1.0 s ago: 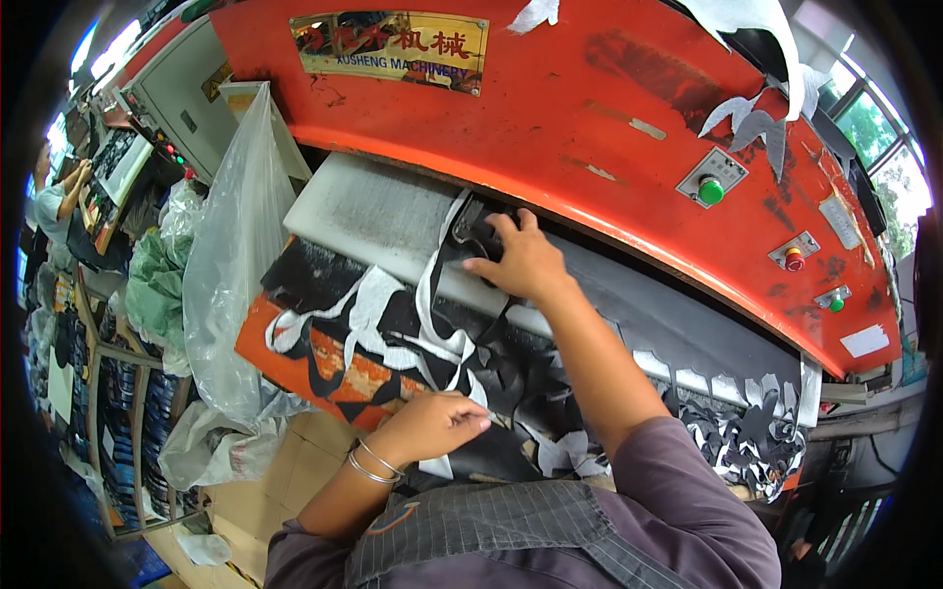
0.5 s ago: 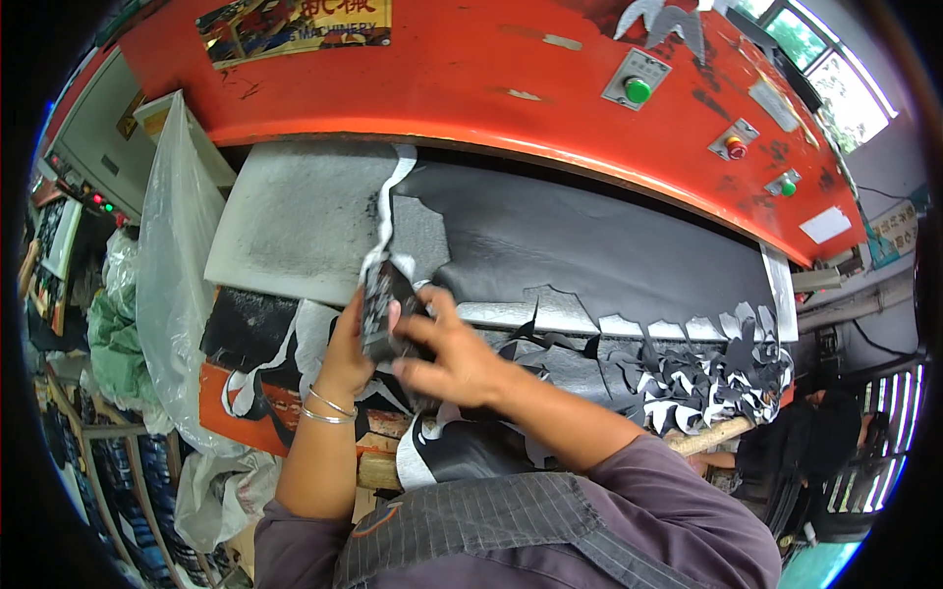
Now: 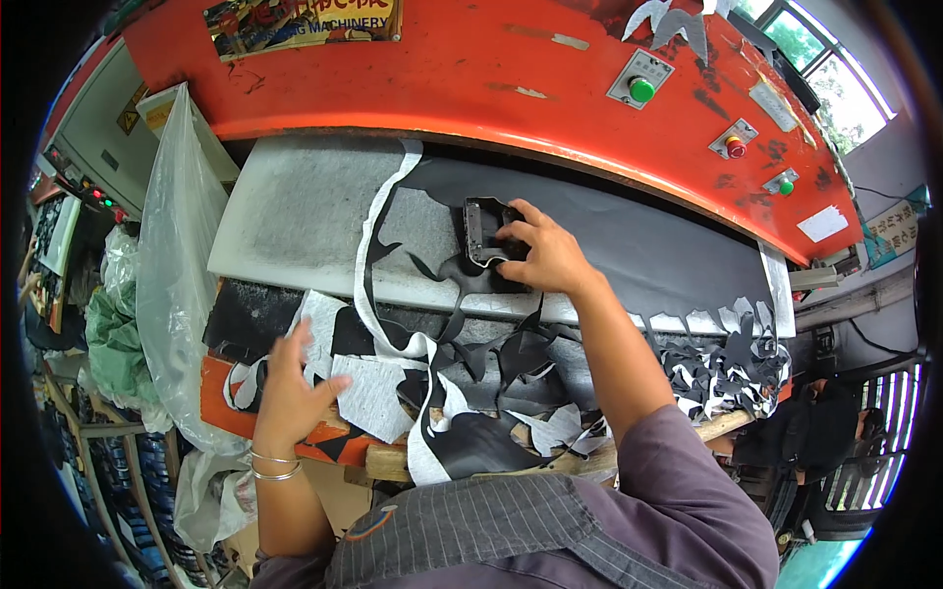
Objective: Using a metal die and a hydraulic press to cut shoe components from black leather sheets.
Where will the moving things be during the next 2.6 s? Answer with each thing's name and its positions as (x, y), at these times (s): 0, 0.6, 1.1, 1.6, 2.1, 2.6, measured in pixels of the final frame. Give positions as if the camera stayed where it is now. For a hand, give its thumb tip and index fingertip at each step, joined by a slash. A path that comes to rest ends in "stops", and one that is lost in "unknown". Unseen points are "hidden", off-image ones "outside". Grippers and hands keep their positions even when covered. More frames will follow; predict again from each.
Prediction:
metal cutting die: (492, 233) (503, 244) (485, 252) (536, 248) (503, 256) (500, 258)
left hand: (342, 379)/(321, 341) (451, 265)/(433, 214) (440, 257)/(427, 208) (431, 265)/(413, 218) (441, 289)/(430, 244) (441, 285)/(431, 244)
right hand: (507, 269)/(503, 237) (546, 282)/(542, 224) (502, 252)/(467, 220) (556, 208)/(546, 201) (531, 254)/(542, 224) (515, 301)/(549, 226)

